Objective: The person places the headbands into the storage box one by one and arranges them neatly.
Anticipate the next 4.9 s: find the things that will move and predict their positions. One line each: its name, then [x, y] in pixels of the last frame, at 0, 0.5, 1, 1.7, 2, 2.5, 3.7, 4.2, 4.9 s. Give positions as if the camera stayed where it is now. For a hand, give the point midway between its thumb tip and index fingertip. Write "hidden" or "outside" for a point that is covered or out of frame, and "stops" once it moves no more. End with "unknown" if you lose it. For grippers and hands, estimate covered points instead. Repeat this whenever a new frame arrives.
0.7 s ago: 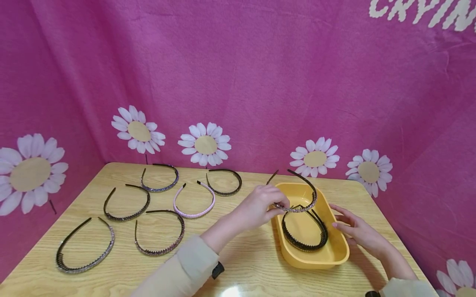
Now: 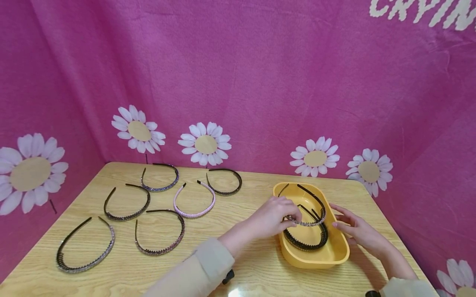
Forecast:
black headband with champagne rhinestones: [309, 224] [310, 231] [312, 236] [312, 244] stops
left hand: [299, 221] [301, 227] [302, 232] [303, 237] [303, 239] [302, 240] [306, 227] [303, 222] [288, 209]

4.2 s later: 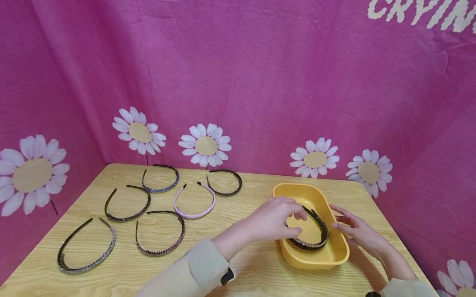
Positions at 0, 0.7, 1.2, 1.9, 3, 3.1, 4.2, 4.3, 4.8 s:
left hand: [303, 223] [287, 210] [268, 203] [234, 202] [203, 202] [203, 203] [202, 206] [203, 207] [204, 211]

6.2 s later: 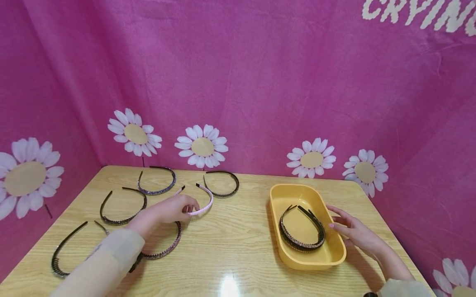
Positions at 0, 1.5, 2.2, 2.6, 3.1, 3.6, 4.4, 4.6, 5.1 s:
light pink headband: [198, 213] [203, 206] [205, 201] [211, 198] [218, 194] [226, 188] [245, 187] [250, 188] [266, 192]
left hand: [199, 211] [201, 205] [204, 200] [208, 198] [214, 194] [219, 190] [236, 188] [240, 188] [254, 191]

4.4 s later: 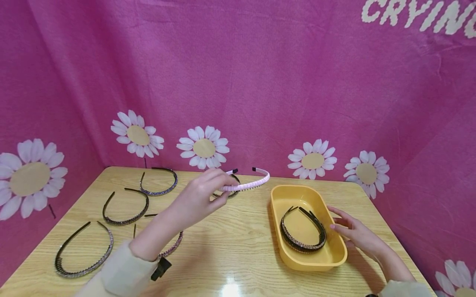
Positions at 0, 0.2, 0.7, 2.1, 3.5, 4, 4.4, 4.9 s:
light pink headband: [246, 186] [251, 188] [267, 192] [301, 208] [312, 234] [312, 240] [311, 243] [310, 243]
left hand: [237, 188] [241, 188] [255, 192] [290, 207] [302, 227] [302, 233] stops

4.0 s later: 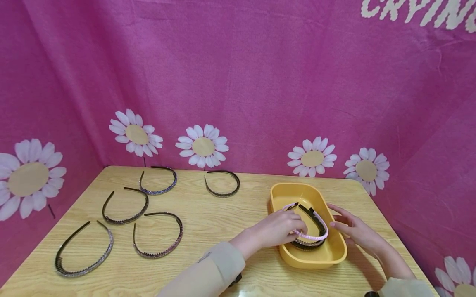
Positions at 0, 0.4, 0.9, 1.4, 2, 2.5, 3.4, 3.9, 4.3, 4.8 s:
left hand: [302, 231] [301, 233] [301, 231] [298, 228] [291, 220] [277, 212] [235, 207] [207, 215] [192, 222] [183, 227]

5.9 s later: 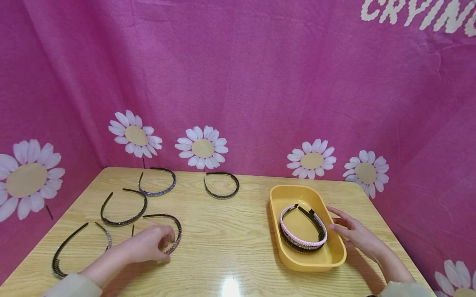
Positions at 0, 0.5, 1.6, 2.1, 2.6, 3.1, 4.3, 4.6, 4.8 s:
black headband with purple rhinestones: [169, 252] [172, 251] [179, 229] [182, 218] [189, 208] [200, 204] [230, 195] [240, 193] [246, 192]
left hand: [178, 247] [177, 249] [181, 230] [184, 217] [191, 209] [201, 205] [228, 194] [236, 192] [243, 190]

